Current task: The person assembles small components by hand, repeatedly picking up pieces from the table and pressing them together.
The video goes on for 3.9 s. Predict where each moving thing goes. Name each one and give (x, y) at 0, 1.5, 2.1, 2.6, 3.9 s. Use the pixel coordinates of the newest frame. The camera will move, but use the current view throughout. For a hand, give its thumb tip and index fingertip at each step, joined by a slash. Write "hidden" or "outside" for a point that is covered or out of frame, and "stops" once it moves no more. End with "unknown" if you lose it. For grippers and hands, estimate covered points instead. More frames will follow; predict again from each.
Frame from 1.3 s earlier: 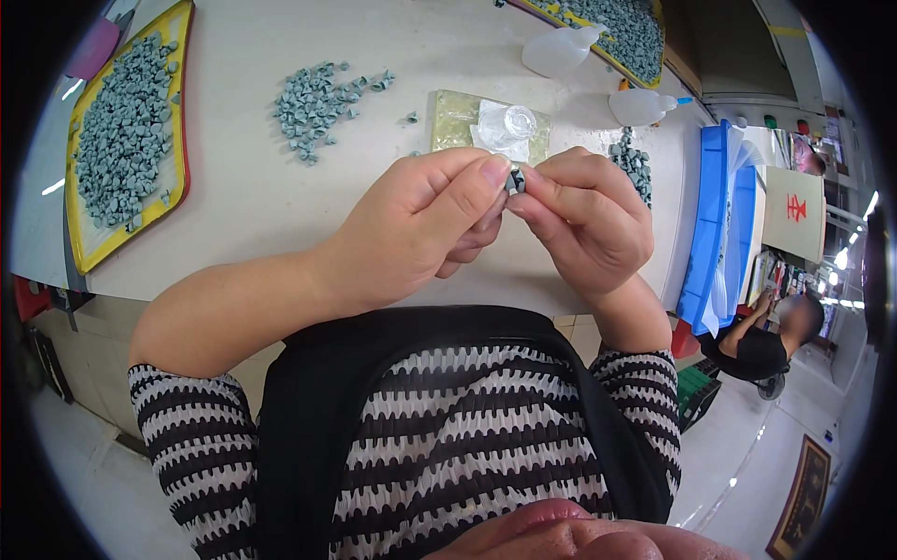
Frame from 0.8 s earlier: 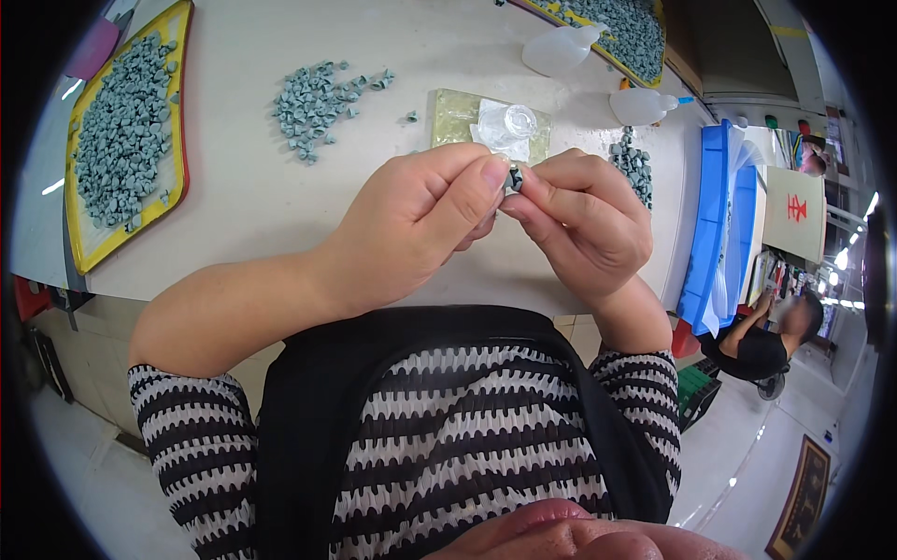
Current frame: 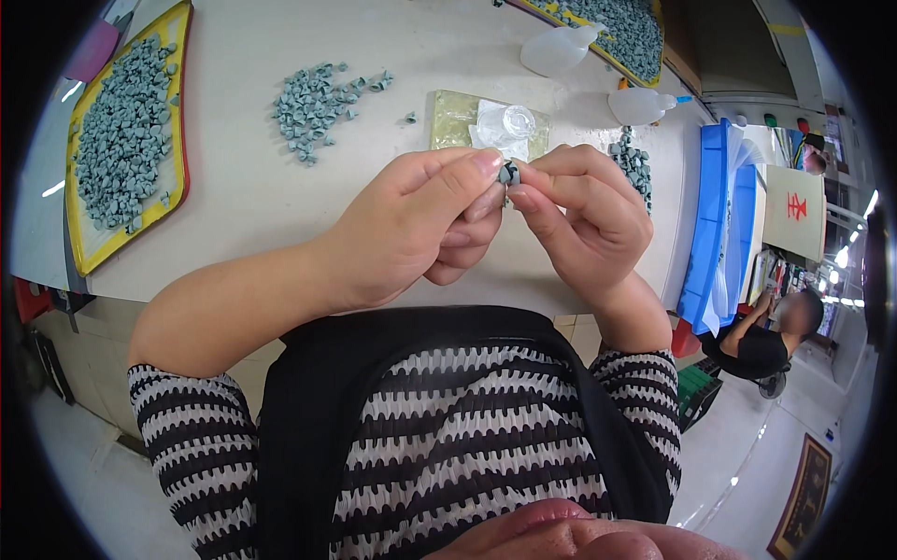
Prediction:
small grey-green plastic component: (509, 174) (505, 177) (506, 172) (509, 175) (610, 155)
left hand: (493, 148)/(464, 213) (490, 161)/(479, 215) (489, 148)/(457, 214) (498, 163)/(487, 213) (478, 155)/(499, 175)
right hand: (514, 191)/(522, 176) (492, 202)/(508, 173) (505, 193)/(512, 171) (515, 193)/(516, 171) (619, 162)/(601, 135)

